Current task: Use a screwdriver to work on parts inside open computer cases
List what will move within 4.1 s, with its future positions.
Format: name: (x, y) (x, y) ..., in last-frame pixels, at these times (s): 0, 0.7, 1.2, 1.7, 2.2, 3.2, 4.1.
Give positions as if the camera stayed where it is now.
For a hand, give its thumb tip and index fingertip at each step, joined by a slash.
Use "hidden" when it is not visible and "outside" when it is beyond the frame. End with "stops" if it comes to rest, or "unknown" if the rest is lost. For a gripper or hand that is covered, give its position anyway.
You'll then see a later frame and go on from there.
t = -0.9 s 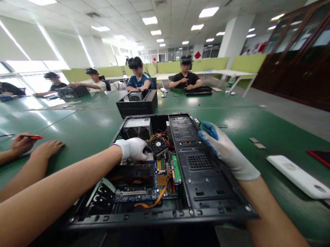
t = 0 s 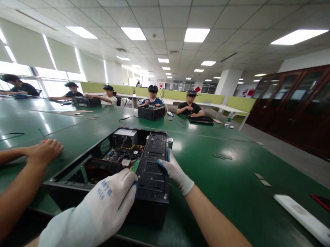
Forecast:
large black computer case with drive cage: (116, 172) (58, 158) (74, 149) stops
left hand: (136, 186)/(139, 189) (97, 166)/(104, 164) (146, 179)/(143, 176) (173, 174)/(169, 172) (174, 175)/(171, 172) stops

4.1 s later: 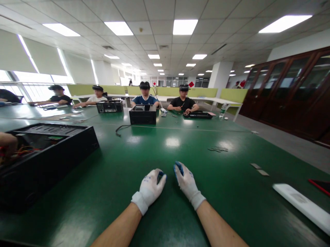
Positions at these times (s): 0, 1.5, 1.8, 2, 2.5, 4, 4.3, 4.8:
black computer case with black-labelled power supply: (143, 115) (152, 139) (152, 160) (149, 175) (137, 219) (148, 223) (148, 223) (149, 220)
left hand: (165, 175)/(163, 174) (146, 145)/(147, 139) (144, 173)/(145, 164) (140, 197)/(144, 183) outside outside outside outside
right hand: (176, 166)/(177, 163) (183, 163)/(182, 159) (194, 158)/(191, 153) (189, 164)/(182, 154) (182, 243)/(176, 220) (179, 206)/(179, 199) (172, 224)/(177, 214) (145, 202)/(145, 187)

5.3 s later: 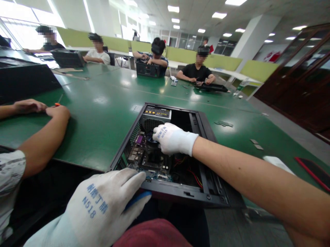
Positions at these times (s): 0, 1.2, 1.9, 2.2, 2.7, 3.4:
black computer case with black-labelled power supply: (169, 155) (178, 157) stops
dark blue CPU cooler fan: (154, 139) (179, 141) (181, 140) (180, 140) (181, 143) (180, 143)
left hand: (144, 191)/(144, 176) (157, 147)/(161, 141) (158, 146)/(159, 139) (156, 145)/(158, 139) (154, 148)/(155, 143) (154, 146)/(154, 143)
right hand: (160, 146)/(159, 142) (178, 146)/(176, 144) stops

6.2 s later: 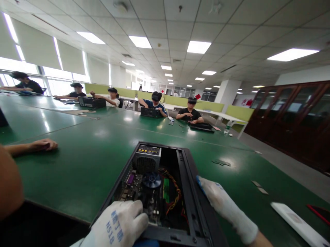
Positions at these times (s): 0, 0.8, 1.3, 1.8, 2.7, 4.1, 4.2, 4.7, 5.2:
black computer case with black-labelled power supply: (157, 192) (108, 165) (107, 161) (139, 145) stops
right hand: (199, 183)/(191, 182) (137, 166)/(138, 161) (142, 177)/(138, 169) (176, 174)/(174, 171) (187, 170)/(187, 168) stops

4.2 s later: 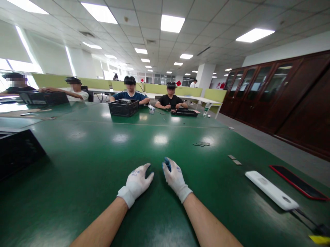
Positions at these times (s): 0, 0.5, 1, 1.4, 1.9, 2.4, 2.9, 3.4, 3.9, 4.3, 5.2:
compact black computer case with white-labelled power supply: (124, 108) (124, 108) (124, 108) (131, 134) (131, 137) (131, 154) (131, 183) (131, 197) (134, 199) (138, 199) (141, 195)
CPU cooler fan with turquoise blades: hidden (128, 132) (128, 132) (128, 132) (128, 132) (128, 132) (128, 132) (128, 132) (132, 183) (147, 173) (148, 169)
left hand: (152, 173)/(149, 164) (152, 173)/(149, 165) (147, 166)/(147, 160) (133, 143)/(133, 136) (131, 142)/(129, 138) (127, 172)/(127, 162) outside/(125, 218) outside outside outside outside
right hand: (164, 163)/(166, 159) (164, 163)/(165, 159) (164, 163)/(165, 159) (164, 163)/(165, 158) (165, 162)/(165, 158) (162, 164)/(159, 154) (165, 216)/(171, 219) (141, 235)/(159, 222) (128, 198)/(135, 189) (145, 183)/(152, 180) (149, 171)/(143, 160)

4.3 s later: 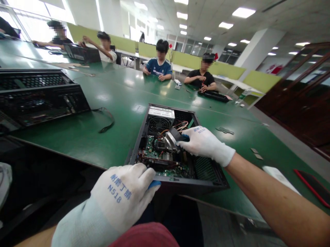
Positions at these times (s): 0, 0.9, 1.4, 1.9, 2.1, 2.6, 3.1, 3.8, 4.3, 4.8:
CPU cooler fan with turquoise blades: (174, 138) (174, 136) (174, 136) (177, 133) (177, 132) (177, 132) (177, 132) (178, 133) (178, 134) (173, 143)
left hand: (153, 181)/(150, 179) (154, 182)/(150, 177) (166, 148)/(166, 142) (160, 147)/(167, 139) (161, 148)/(167, 139) (163, 146)/(166, 139) (162, 148)/(165, 140) (162, 149)/(164, 140) (162, 151)/(165, 141) (172, 148)/(166, 143)
right hand: (178, 141)/(182, 142) (181, 134)/(176, 126) (176, 141)/(179, 129) (179, 136)/(185, 127) (178, 136)/(185, 127) (180, 139)/(184, 130) (179, 138)/(185, 129) (179, 140)/(185, 130) (178, 141)/(184, 131) (174, 154)/(175, 140)

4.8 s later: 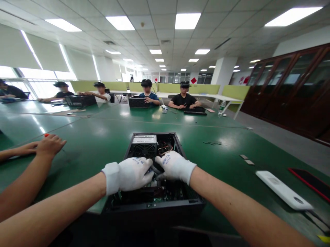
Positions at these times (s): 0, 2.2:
compact black computer case with white-labelled power supply: (154, 177) (59, 160)
CPU cooler fan with turquoise blades: (157, 167) (80, 150)
left hand: (152, 173)/(149, 169) (93, 159)/(86, 159)
right hand: (158, 178)/(159, 163) (101, 167)/(111, 157)

